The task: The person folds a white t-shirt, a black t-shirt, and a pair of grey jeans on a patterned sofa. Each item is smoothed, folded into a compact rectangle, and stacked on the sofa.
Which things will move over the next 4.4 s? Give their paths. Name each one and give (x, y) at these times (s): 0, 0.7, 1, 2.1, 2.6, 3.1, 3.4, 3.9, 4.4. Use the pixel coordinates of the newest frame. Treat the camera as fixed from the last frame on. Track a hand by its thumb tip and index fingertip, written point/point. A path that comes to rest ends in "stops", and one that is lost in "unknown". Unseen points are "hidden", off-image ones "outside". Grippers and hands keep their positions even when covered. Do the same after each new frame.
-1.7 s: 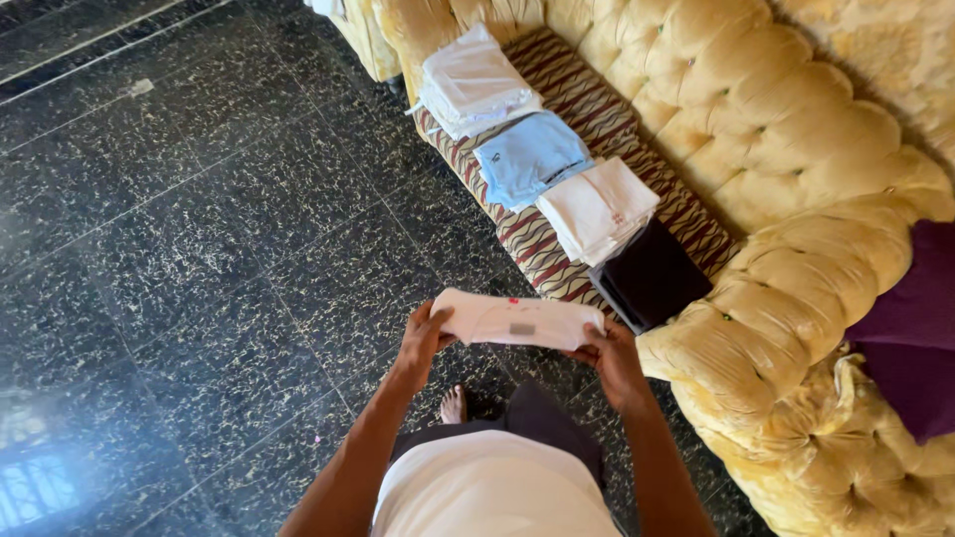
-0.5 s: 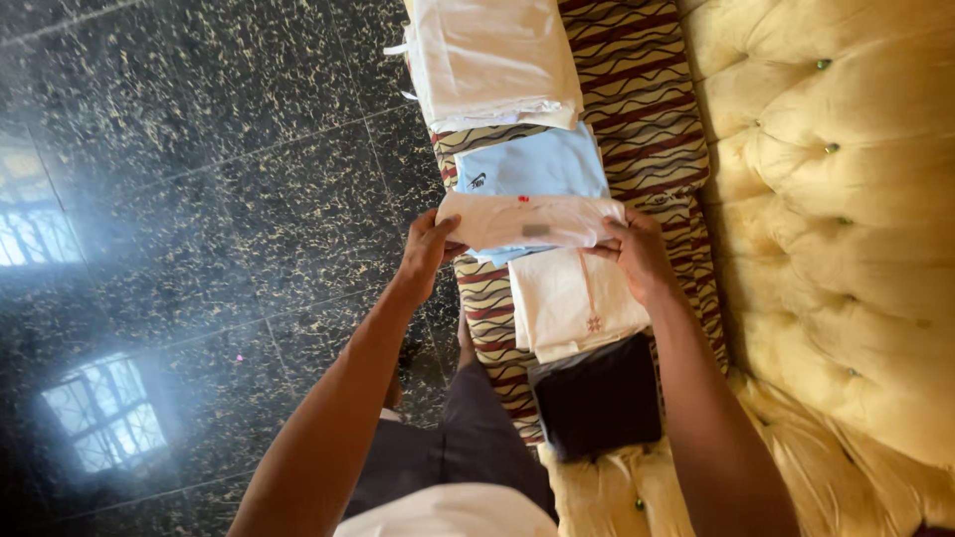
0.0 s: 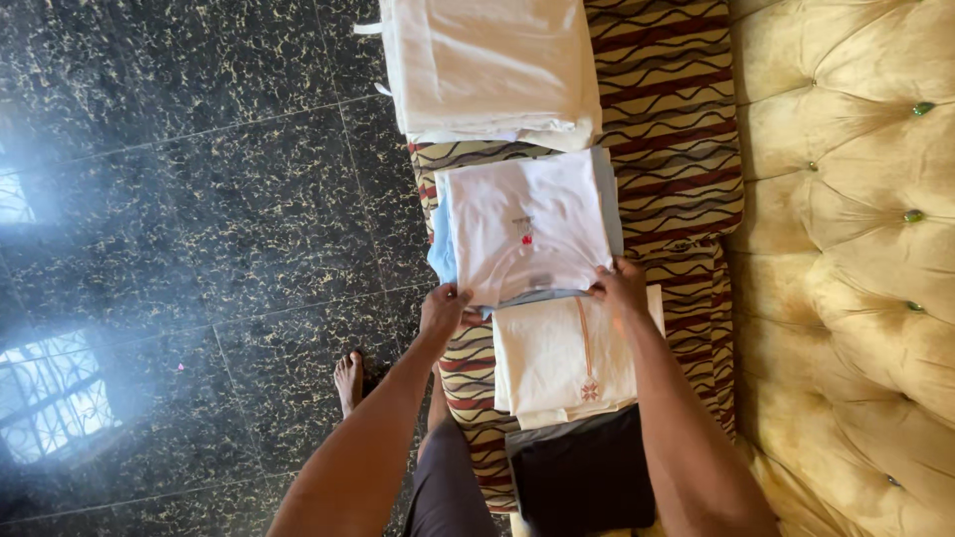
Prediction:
left hand: (469, 290)/(471, 293) (516, 237)/(501, 201) (514, 233)/(499, 191) (508, 237)/(487, 189) (358, 292)/(328, 247) outside outside outside outside
right hand: (598, 264)/(594, 262) (537, 218)/(542, 185) (531, 214)/(542, 180) (563, 212)/(581, 176) (533, 287)/(544, 251) (194, 417)/(214, 386) outside outside outside

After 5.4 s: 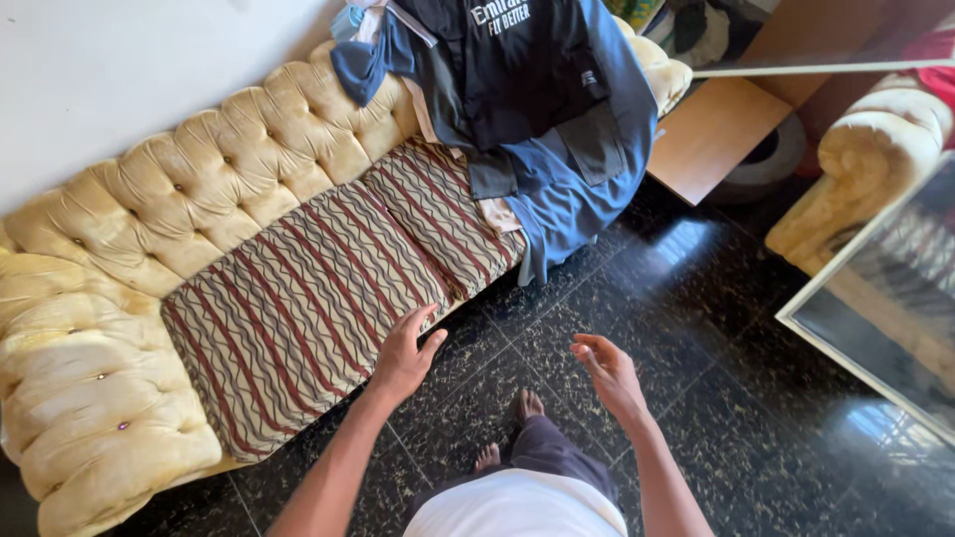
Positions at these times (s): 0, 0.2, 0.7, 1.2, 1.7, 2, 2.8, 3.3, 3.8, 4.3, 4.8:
black Arsenal jersey: (519, 57) (519, 57) (519, 57) (519, 57) (509, 43) (506, 52) outside (463, 5) (430, 154) (367, 185) (355, 202)
left hand: (445, 331)/(433, 305) (434, 278)/(423, 253) (443, 139)/(431, 120) (444, 67)/(430, 61) (472, 43)/(456, 41) (484, 41)/(468, 40) (525, 17)/outside outside (383, 11)/(394, 8) (218, 103)/(230, 102) (199, 205)/(187, 191)
right hand: (579, 348)/(578, 339) (561, 287)/(556, 279) (532, 126)/(528, 123) (558, 76)/(559, 77) (590, 68)/(590, 69) (583, 84)/(587, 85) (517, 4)/(508, 4) outside (459, 112)/(456, 103) (490, 102)/(481, 94) (459, 70)/(452, 63)

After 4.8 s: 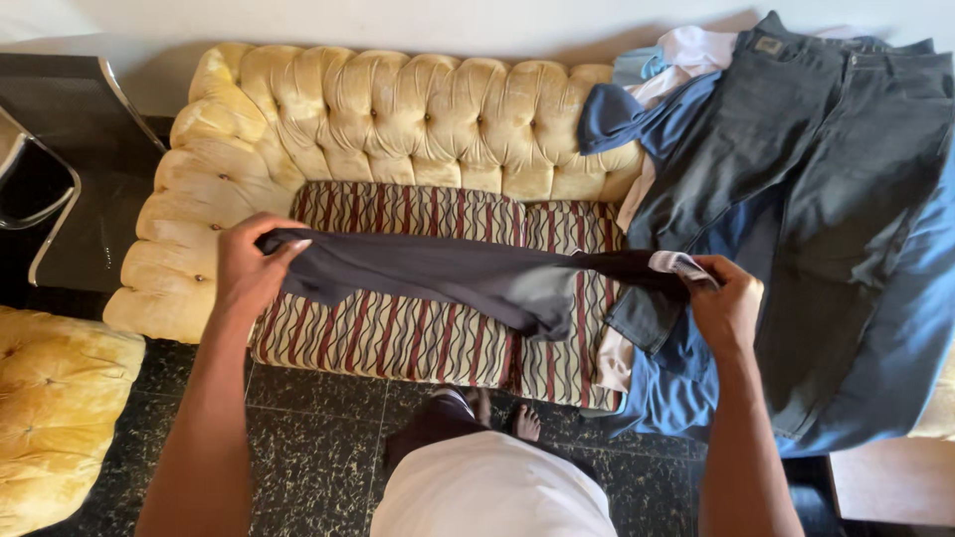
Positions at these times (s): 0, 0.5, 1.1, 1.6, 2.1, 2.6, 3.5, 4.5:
black Arsenal jersey: (477, 279) (408, 305) (381, 287) (412, 250) (424, 267) (420, 250) (420, 263) (433, 274)
left hand: (307, 245)/(306, 226) (222, 271)/(225, 257) (249, 245)/(252, 236) (320, 178)/(318, 171) (329, 303)/(305, 302) (318, 329)/(299, 326) (291, 336)/(280, 339) (314, 295)/(313, 284)
right hand: (686, 275)/(685, 260) (642, 334)/(647, 318) (583, 262)/(583, 255) (560, 171)/(562, 164) (553, 328)/(562, 328) (518, 330)/(524, 341) (554, 363)/(539, 379) (545, 389)/(543, 390)

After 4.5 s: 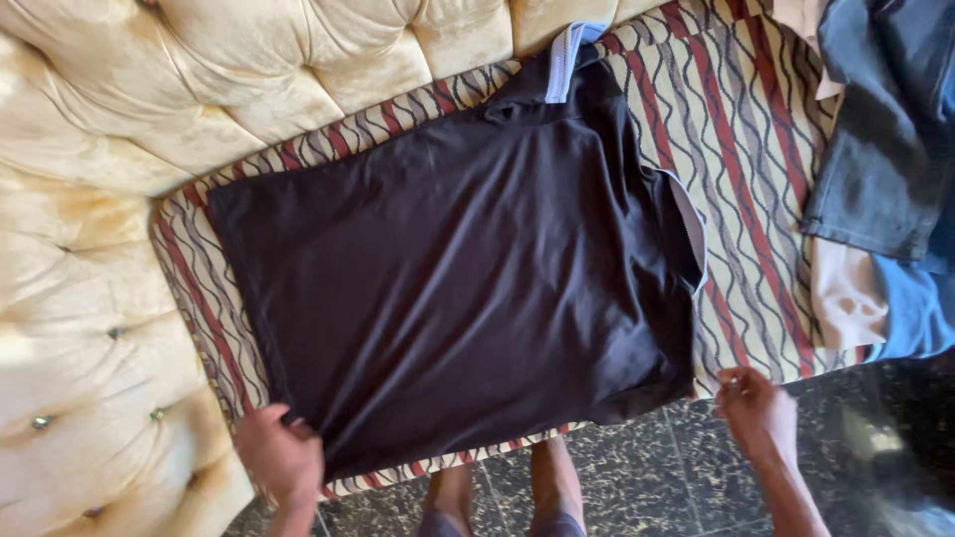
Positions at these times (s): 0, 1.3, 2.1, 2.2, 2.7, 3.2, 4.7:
black Arsenal jersey: (470, 291) (556, 253) (566, 242) (566, 243) (531, 242) (513, 263) (501, 281)
left hand: (296, 422)/(281, 410) (659, 141)/(676, 140) (690, 152)/(708, 150) (698, 148)/(715, 141) (620, 300)/(617, 297) (565, 419)/(560, 395) (352, 468)/(356, 449)
right hand: (729, 383)/(720, 379) (721, 282)/(728, 275) (753, 252)/(743, 269) (755, 247)/(758, 261) (715, 327)/(734, 328) (719, 347)/(741, 331) (696, 396)/(697, 381)

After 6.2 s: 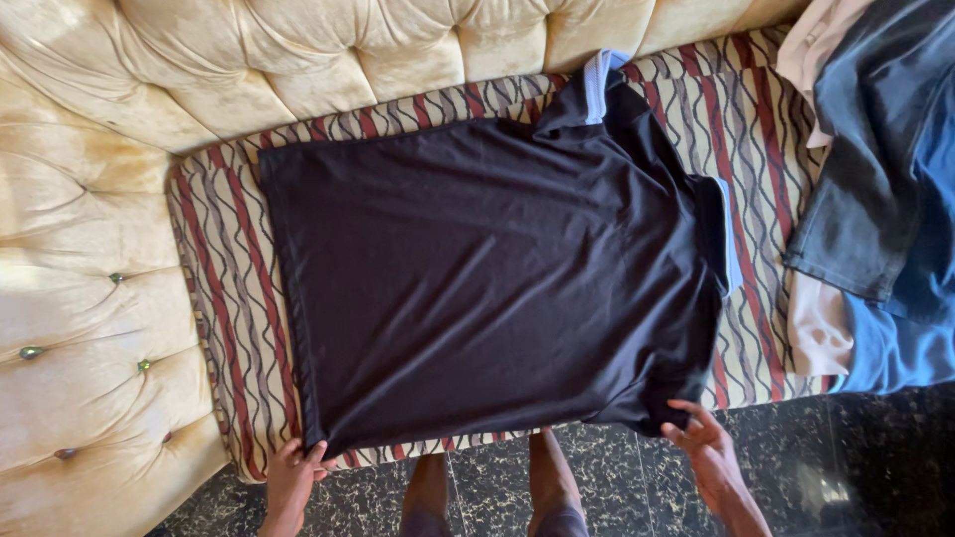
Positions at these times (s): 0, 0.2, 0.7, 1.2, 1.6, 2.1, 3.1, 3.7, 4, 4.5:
black Arsenal jersey: (500, 279) (494, 280) (493, 282) (492, 283) (496, 282) (495, 253) (498, 254) (506, 285) stops
left hand: (319, 443)/(311, 442) (323, 447)/(322, 446) (317, 444)/(295, 444) (313, 442)/(302, 441) (315, 444)/(296, 441) (289, 375)/(292, 362) (303, 393)/(301, 396) (306, 431)/(303, 443) (324, 434)/(317, 445) (358, 401)/(352, 380)
right hand: (664, 428)/(667, 409) (670, 425)/(664, 416) (658, 433)/(656, 416) (695, 425)/(682, 396) (673, 430)/(660, 419) (721, 320)/(696, 307) (717, 328)/(713, 331) (723, 351)/(727, 356) (730, 357)/(739, 361) (665, 353)/(639, 319)

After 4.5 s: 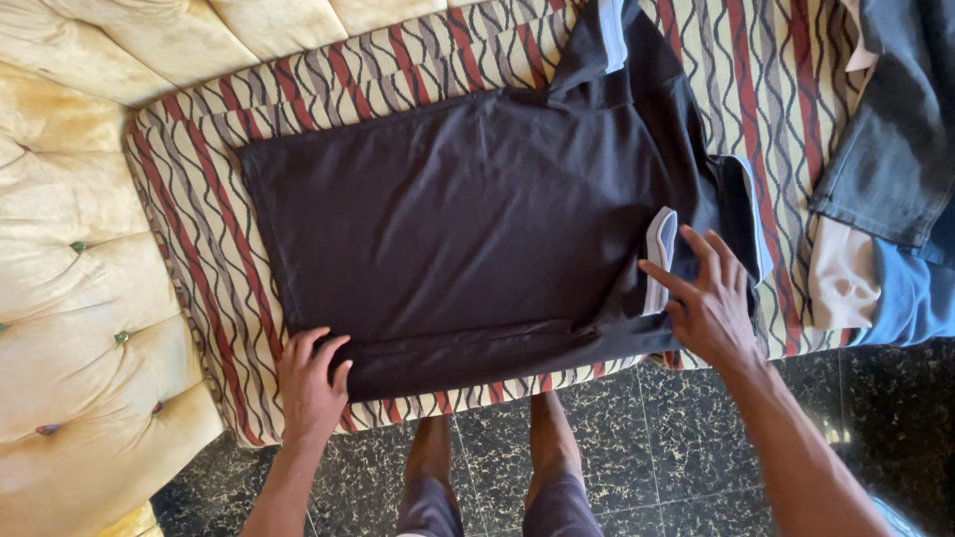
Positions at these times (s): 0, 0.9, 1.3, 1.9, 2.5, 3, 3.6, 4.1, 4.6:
black Arsenal jersey: (500, 242) (499, 242) (505, 245) (525, 242) (540, 237) (518, 236) (515, 234) stops
left hand: (349, 364)/(341, 343) (376, 334)/(377, 312) (643, 266)/(614, 202) (643, 234)/(642, 192) (606, 238)/(617, 223) (455, 342)/(453, 328) (334, 354)/(322, 347) (321, 361)/(301, 352) (306, 374)/(307, 381)
right hand: (672, 307)/(645, 271) (760, 283)/(766, 272) (729, 341)/(748, 328) (760, 321)/(765, 326) (763, 317)/(780, 315) (578, 315)/(575, 300) (569, 294)/(577, 288) (590, 320)/(614, 272) (588, 323)/(615, 276)

